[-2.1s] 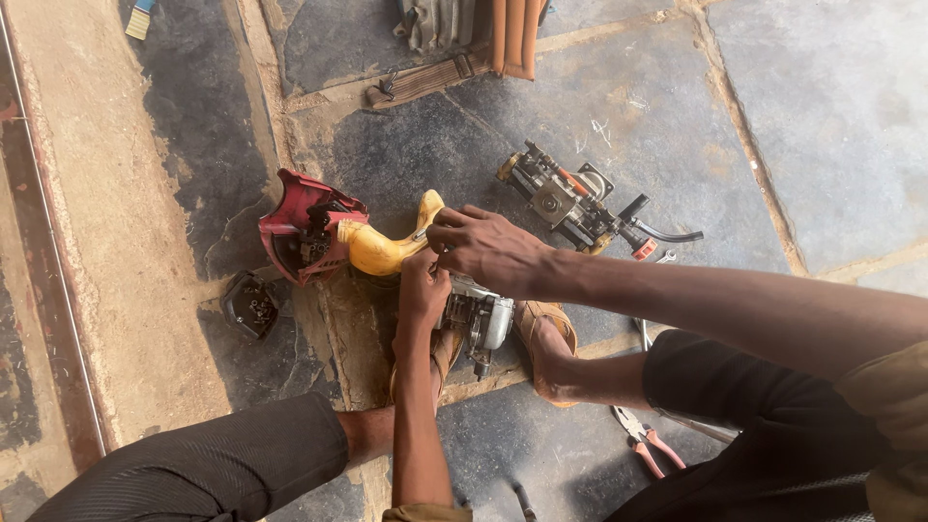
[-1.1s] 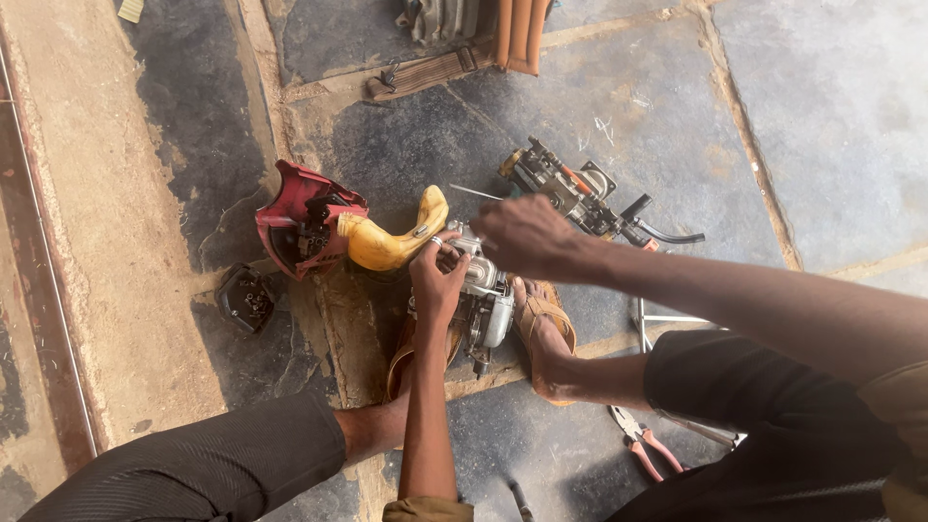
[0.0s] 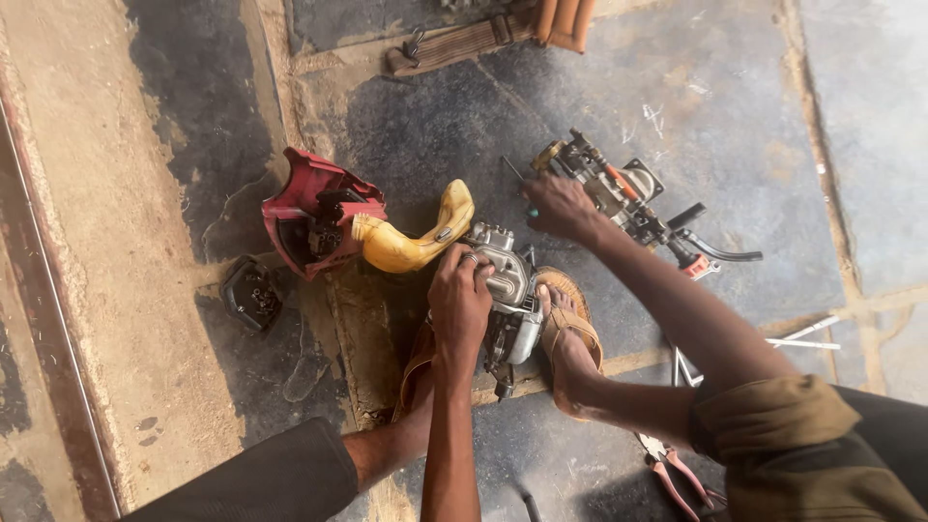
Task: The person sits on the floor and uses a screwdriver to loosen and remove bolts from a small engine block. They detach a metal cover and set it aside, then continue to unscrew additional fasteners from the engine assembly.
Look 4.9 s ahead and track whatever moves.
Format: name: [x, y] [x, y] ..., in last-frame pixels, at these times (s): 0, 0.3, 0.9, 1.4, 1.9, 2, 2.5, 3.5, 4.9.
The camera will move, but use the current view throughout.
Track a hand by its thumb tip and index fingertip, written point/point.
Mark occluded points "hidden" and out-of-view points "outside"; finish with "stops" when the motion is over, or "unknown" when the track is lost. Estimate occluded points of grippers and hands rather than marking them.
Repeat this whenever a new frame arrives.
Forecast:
teal T-handle screwdriver: [523, 186] [524, 165] [499, 197] [473, 229] [466, 233] [468, 231] [473, 236] [495, 271] [483, 249]
left hand: [487, 268]/[483, 263] [485, 270]/[483, 264] [503, 279]/[503, 259] [494, 268]/[493, 255] [489, 263]/[489, 253] [488, 263]/[489, 251] [475, 269]/[481, 258] [487, 263]/[490, 254] [479, 263]/[480, 251]
right hand: [539, 210]/[530, 195] [520, 180]/[528, 172] [505, 258]/[532, 261] [493, 237]/[489, 234] [498, 237]/[467, 229] [493, 236]/[479, 235] [492, 275]/[469, 273] [490, 281]/[473, 272] [465, 263]/[452, 228]

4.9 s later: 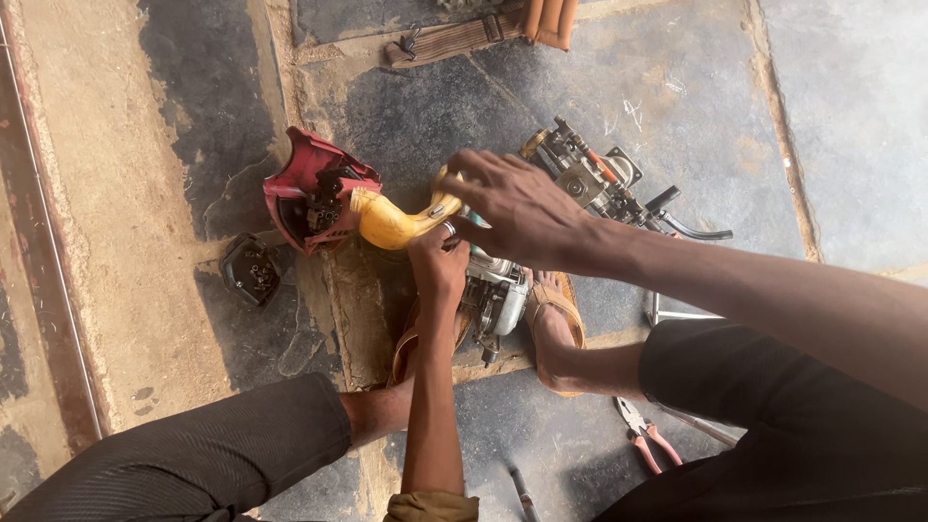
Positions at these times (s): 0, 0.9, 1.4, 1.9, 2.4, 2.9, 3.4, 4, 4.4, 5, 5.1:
teal T-handle screwdriver: [468, 218] [464, 223] [461, 225] [459, 227] [458, 237] [477, 242] [466, 236] [455, 245] [463, 224] [533, 152] [557, 143]
silver metal engine cover: [487, 262] [487, 262] [487, 262] [487, 262] [487, 262] [487, 262] [487, 262] [485, 263] [483, 258] [380, 233] [332, 244]
left hand: [465, 235]/[467, 223] [480, 234]/[472, 227] [461, 237]/[463, 231] [472, 236]/[468, 222] [479, 237]/[471, 217] [476, 236]/[466, 218] [483, 244]/[468, 216] [508, 289]/[460, 218] [502, 282]/[468, 226] [412, 263]/[348, 206] [376, 263]/[301, 230]
right hand: [450, 223]/[438, 190] [459, 235]/[434, 195] [473, 232]/[444, 243] [459, 246]/[445, 215] [478, 254]/[433, 231] [479, 241]/[443, 232] [477, 246]/[447, 234] [468, 243]/[450, 236] [470, 226]/[458, 217] [543, 153]/[524, 145] [569, 140]/[551, 132]

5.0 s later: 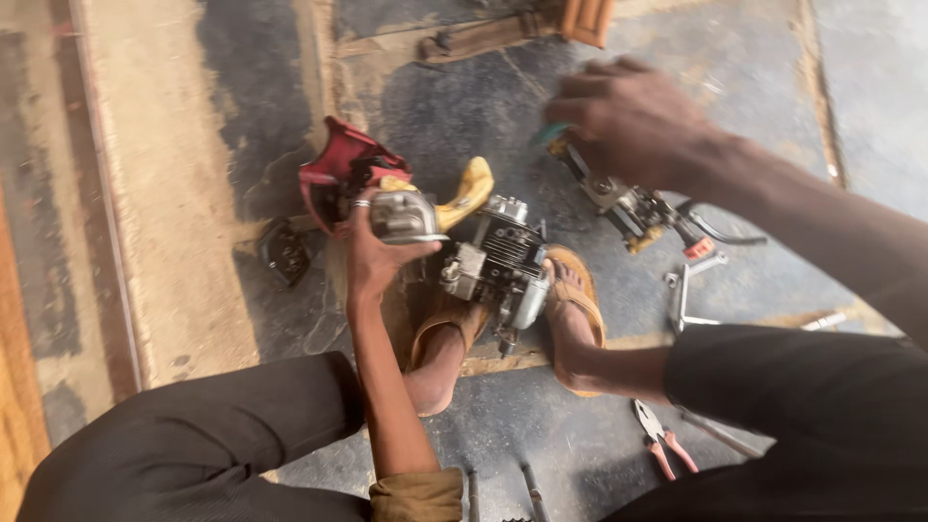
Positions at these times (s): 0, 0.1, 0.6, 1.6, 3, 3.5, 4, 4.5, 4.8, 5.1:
teal T-handle screwdriver: [557, 138] [581, 129] [641, 156] [642, 153] [627, 156] [638, 153] [645, 147] [665, 163] [701, 178] [706, 170]
silver metal engine cover: [405, 218] [358, 227] [337, 281] [322, 297] stops
small engine block: [497, 270] [497, 270] [497, 270] [503, 269] [511, 288] [532, 305] [515, 302] [498, 303] [499, 306] [516, 300]
left hand: [434, 248]/[374, 192] [399, 247]/[329, 214] [373, 274]/[305, 289] [506, 219]/[487, 205] [531, 285]/[540, 241] [533, 323]/[569, 272] [514, 314]/[549, 266] [511, 321]/[524, 253] [527, 321]/[540, 254] [531, 326]/[558, 264]
right hand: [567, 138]/[547, 130] [593, 126]/[575, 119] [650, 161]/[643, 152] [655, 165]/[640, 151] [654, 147]/[632, 138] [677, 153]/[667, 143] [689, 141]/[681, 132] [709, 160]/[705, 160] [724, 194]/[727, 185] [740, 180]/[739, 176]

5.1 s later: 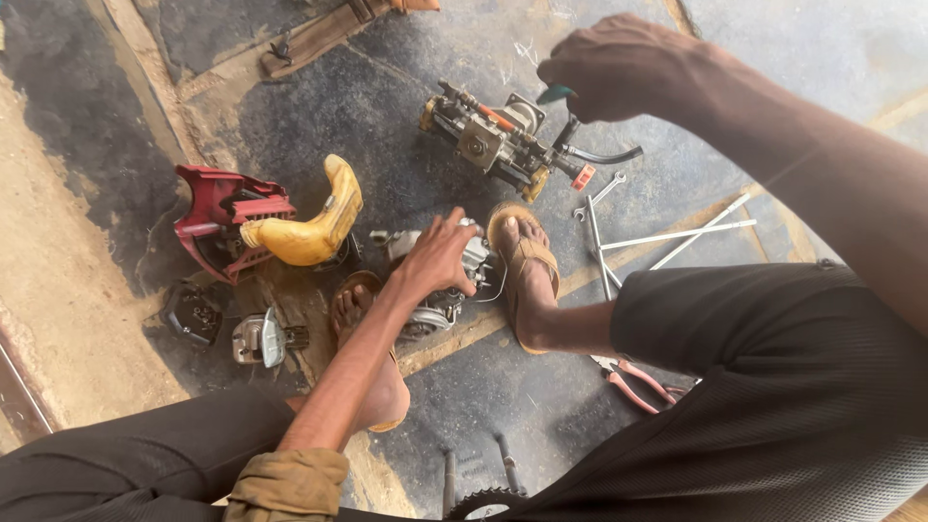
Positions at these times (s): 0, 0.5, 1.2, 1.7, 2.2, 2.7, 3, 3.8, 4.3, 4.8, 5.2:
teal T-handle screwdriver: [552, 96] [542, 100] [544, 104] [546, 119] [555, 137] [545, 135] [530, 136] [503, 158] [502, 162] [509, 164] [504, 179]
small engine block: [434, 276] [451, 261] [438, 268] [438, 260] [434, 211] [433, 193] [438, 254] [436, 266] stops
left hand: [469, 296]/[477, 229] [475, 286]/[504, 222] [477, 260]/[494, 237] [475, 292]/[515, 248] [464, 227]/[481, 161] [462, 159]/[451, 133] [455, 204]/[449, 205] [492, 261]/[445, 231] [489, 260]/[446, 234] stops
right hand: [584, 95]/[583, 91] [567, 105]/[560, 91] [566, 113]/[563, 98] [565, 116]/[556, 111] [575, 126]/[564, 130] [564, 129]/[535, 129] [540, 143]/[530, 134] [505, 171]/[508, 158] [504, 168]/[516, 166] [509, 170]/[521, 168] [506, 189]/[505, 171]

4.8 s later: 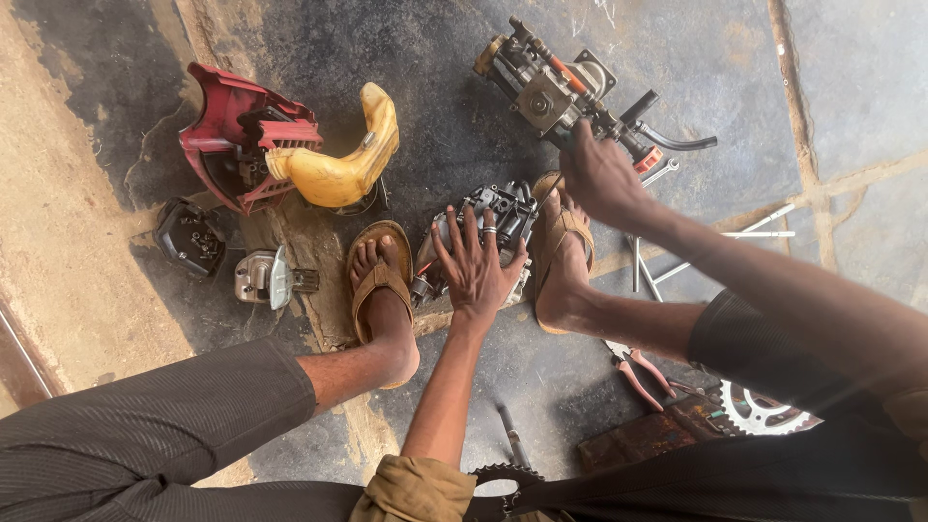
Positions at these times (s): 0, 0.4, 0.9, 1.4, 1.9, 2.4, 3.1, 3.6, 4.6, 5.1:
teal T-handle screwdriver: [566, 146] [558, 162] [548, 183] [538, 203] [573, 184] [560, 181] [546, 195] [541, 198] [555, 175] [551, 173]
left hand: [523, 246]/[484, 212] [516, 242]/[482, 213] [519, 244]/[505, 217] [518, 246]/[500, 218] [520, 246]/[499, 220] [520, 223]/[498, 201] [542, 205]/[553, 198] stops
right hand: [565, 153]/[577, 153] [560, 174]/[564, 154] [546, 182]/[527, 175] [576, 178]/[543, 185] [586, 186]/[584, 168] [551, 197]/[550, 173] [547, 209]/[548, 169] [579, 206]/[544, 199] [563, 201]/[535, 206] [565, 194]/[534, 197]

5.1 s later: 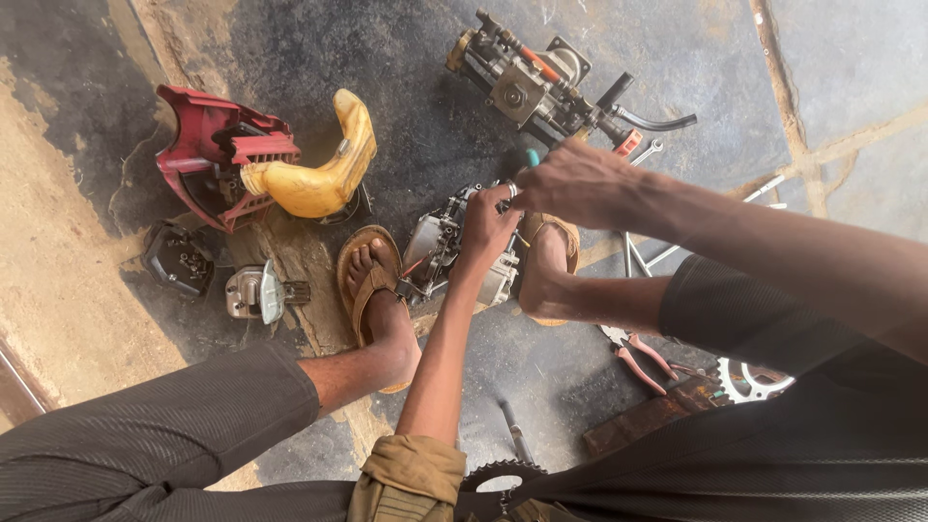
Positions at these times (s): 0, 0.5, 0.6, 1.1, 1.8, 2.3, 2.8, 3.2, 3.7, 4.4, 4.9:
teal T-handle screwdriver: [528, 167] [532, 199] [532, 195] [533, 191] [529, 176] [531, 176] [530, 172] [529, 169] [534, 174] [535, 166] [527, 173]
left hand: [527, 203]/[528, 193] [527, 203]/[527, 195] [528, 199]/[529, 187] [531, 198]/[528, 185] [535, 200]/[534, 189] [534, 200]/[534, 191] [521, 199]/[525, 193] [524, 198]/[533, 186] [532, 198]/[528, 189] [532, 194]/[528, 185] [519, 198]/[545, 182]
right hand: [542, 186]/[513, 192] [543, 179]/[514, 189] [543, 180]/[520, 183] [526, 161]/[524, 171] [541, 168]/[528, 172] [541, 179]/[526, 182] [531, 164]/[514, 177] [610, 294]/[545, 264] [603, 221]/[564, 166] [581, 175]/[548, 123] [561, 174]/[526, 138]

